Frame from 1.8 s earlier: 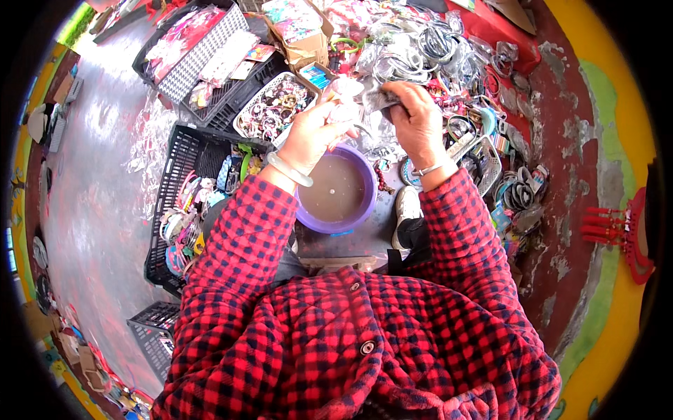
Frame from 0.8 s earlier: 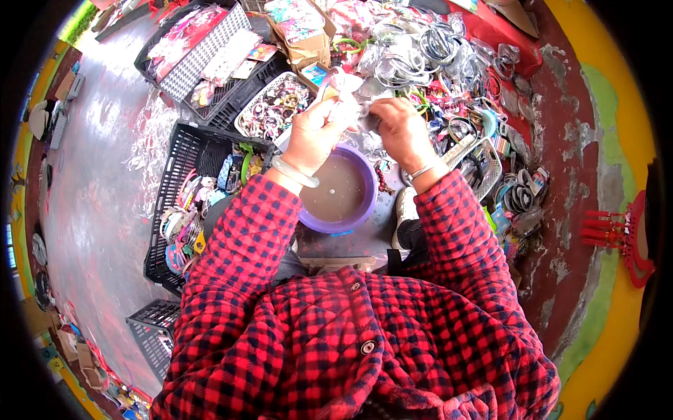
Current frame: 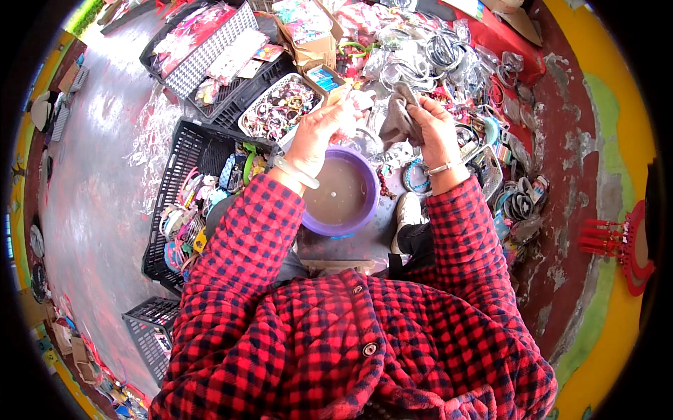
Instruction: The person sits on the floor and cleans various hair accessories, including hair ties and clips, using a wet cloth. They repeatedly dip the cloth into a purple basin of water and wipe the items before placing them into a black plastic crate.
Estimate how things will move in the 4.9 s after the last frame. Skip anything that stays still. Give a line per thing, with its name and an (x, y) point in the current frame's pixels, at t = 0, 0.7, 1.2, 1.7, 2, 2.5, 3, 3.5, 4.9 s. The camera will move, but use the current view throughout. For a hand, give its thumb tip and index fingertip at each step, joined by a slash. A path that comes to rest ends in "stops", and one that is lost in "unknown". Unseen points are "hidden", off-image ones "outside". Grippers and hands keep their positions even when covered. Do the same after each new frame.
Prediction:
pink headband with checked bow: (352, 107) (345, 114) (347, 108) (347, 109) (361, 125) (349, 112) (340, 115) (336, 104) (339, 101)
gray-brown cloth: (400, 118) (369, 125) (351, 128) (354, 122) (390, 103) (406, 102) (386, 115) (387, 137) (360, 134)
left hand: (340, 105)/(356, 116) (370, 145)/(374, 150) (364, 140)/(368, 138) (359, 128)/(366, 131) (360, 132)/(367, 141) (346, 113)/(358, 107) (331, 103)/(335, 100) (333, 101)/(339, 93) (344, 109)/(351, 101)
right hand: (411, 106)/(407, 98) (382, 124)/(377, 114) (376, 131)/(367, 120) (373, 132)/(367, 117) (404, 106)/(400, 95) (409, 101)/(406, 96) (412, 95)/(397, 87) (407, 98)/(398, 91) (363, 120)/(360, 103)

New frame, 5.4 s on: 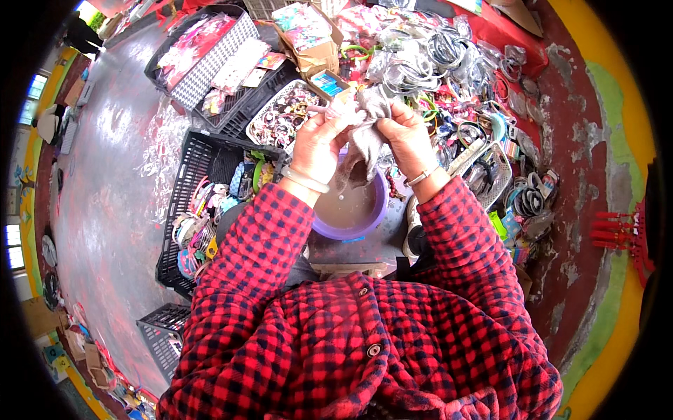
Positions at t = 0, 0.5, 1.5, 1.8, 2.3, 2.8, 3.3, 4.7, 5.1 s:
pink headband with checked bow: (342, 107) (339, 107) (333, 107) (350, 119) (349, 121) (336, 120) (337, 95) (352, 107) (358, 114)
gray-brown cloth: (365, 134) (363, 138) (374, 119) (356, 165) (371, 147) (366, 160) (361, 158) (425, 121) (407, 114)
left hand: (345, 116)/(352, 106) (343, 118)/(348, 113) (320, 105)/(327, 101) (340, 114)/(348, 108) (338, 110)/(347, 112) (308, 99)/(319, 101) (341, 113)/(357, 110) (339, 118)/(358, 108) (355, 125)/(365, 128)
right hand: (376, 122)/(369, 104) (364, 129)/(361, 118) (382, 113)/(371, 105) (368, 127)/(362, 120) (363, 131)/(364, 131) (365, 139)/(367, 140) (366, 131)/(379, 131) (454, 88)/(438, 81) (431, 94)/(422, 75)

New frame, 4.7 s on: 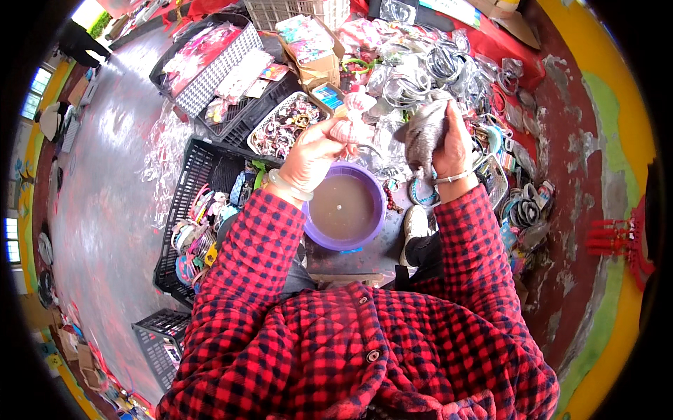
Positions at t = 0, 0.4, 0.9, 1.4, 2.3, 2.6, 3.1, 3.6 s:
pink headband with checked bow: (353, 120) (358, 127) (372, 149) (372, 149) (365, 139) (367, 142) (367, 143) (367, 169)
gray-brown cloth: (423, 134) (405, 128) (401, 128) (395, 129) (384, 137) (388, 139) (395, 154) (397, 202)
left hand: (341, 131)/(359, 121) (355, 138)/(365, 140) (373, 164)/(383, 159) (373, 166)/(383, 161) (363, 161)/(373, 158) (366, 164)/(376, 158) (364, 161)/(374, 159) (358, 180)/(365, 181)
right hand: (450, 103)/(435, 96) (428, 108)/(421, 90) (406, 118)/(405, 114) (404, 120)/(401, 111) (387, 136)/(384, 128) (394, 133)/(390, 124) (391, 135)/(391, 114) (385, 176)/(380, 164)

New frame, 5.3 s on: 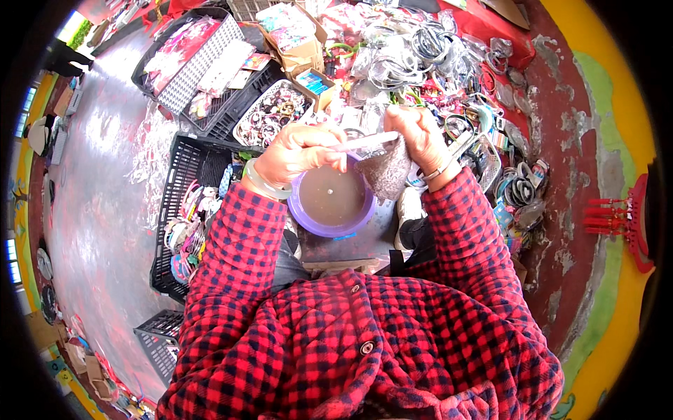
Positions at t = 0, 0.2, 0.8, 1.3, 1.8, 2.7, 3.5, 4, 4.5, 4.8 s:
pink headband with checked bow: (347, 143) (340, 136) (291, 116) (311, 119) (314, 121) (304, 119) (299, 133) (306, 137) (326, 110) (327, 125)
gray-brown cloth: (386, 170) (393, 165) (408, 122) (381, 115) (327, 130) (355, 154) (356, 130) (335, 140) (352, 150) (344, 179)
left hand: (337, 156)/(339, 166) (316, 147)/(324, 158) (251, 101)/(267, 101) (282, 102)/(297, 102) (314, 116)/(325, 112) (282, 104)/(290, 101) (264, 106)/(276, 135) (267, 100)/(276, 135) (315, 115)/(326, 96) (306, 112)/(322, 100)
right hand: (388, 111)/(389, 135) (397, 103)/(391, 126) (427, 85)/(413, 88) (416, 88)/(413, 74) (328, 145)/(324, 130) (361, 139)/(355, 118) (354, 128)/(359, 105) (339, 156)/(326, 139) (353, 135)/(348, 115) (341, 148)/(326, 134)

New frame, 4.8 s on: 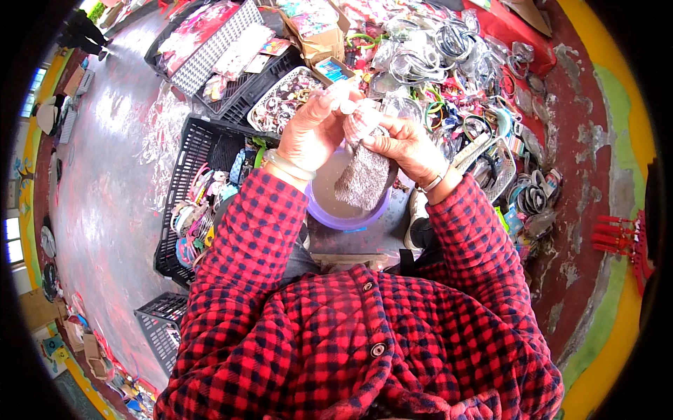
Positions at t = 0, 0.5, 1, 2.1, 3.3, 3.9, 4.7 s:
pink headband with checked bow: (355, 115) (343, 103) (334, 93) (351, 111) (348, 101) (347, 97) (314, 92)
gray-brown cloth: (367, 173) (366, 158) (396, 135) (389, 149) (390, 143) (381, 134) (373, 169)
left hand: (334, 100)/(351, 89) (318, 86)/(337, 90) (328, 85)/(336, 83) (370, 128)/(377, 116) (362, 116)/(367, 100) (362, 114)/(369, 96) (319, 91)/(325, 87)
right hand: (367, 141)/(352, 125) (364, 140)/(353, 129) (404, 100)/(395, 97) (382, 119)/(381, 111) (392, 119)/(385, 110) (388, 120)/(379, 102) (371, 138)/(367, 127)

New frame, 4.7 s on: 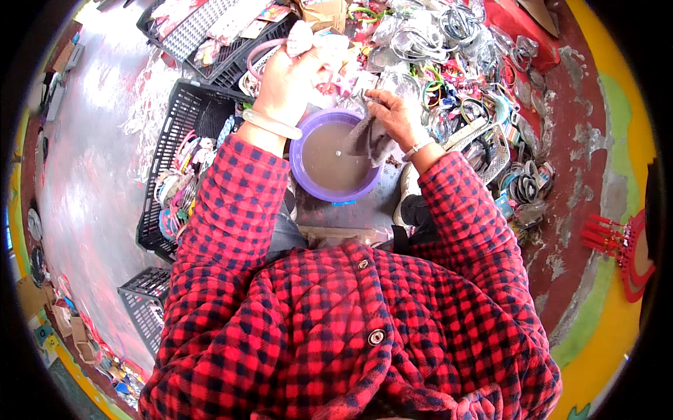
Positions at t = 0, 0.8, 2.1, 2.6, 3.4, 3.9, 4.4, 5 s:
pink headband with checked bow: (318, 50) (270, 60) (285, 55) (290, 53) (292, 53) (295, 53) (298, 56) (315, 57)
gray-brown cloth: (370, 139) (333, 155) (352, 155) (358, 152) (351, 158) (348, 155) (352, 149) (348, 149)
left hand: (323, 49)/(330, 46) (258, 62)/(272, 52) (287, 45)/(300, 45) (291, 44)/(289, 53) (293, 45)/(302, 47) (298, 46)/(305, 54) (301, 47)/(309, 52) (304, 42)/(315, 56)
right hand: (370, 106)/(367, 95) (332, 174)/(329, 152) (355, 142)/(358, 137) (348, 150)/(350, 141) (349, 130)/(344, 141) (345, 131)/(343, 141) (352, 129)/(350, 126) (344, 125)/(343, 135)

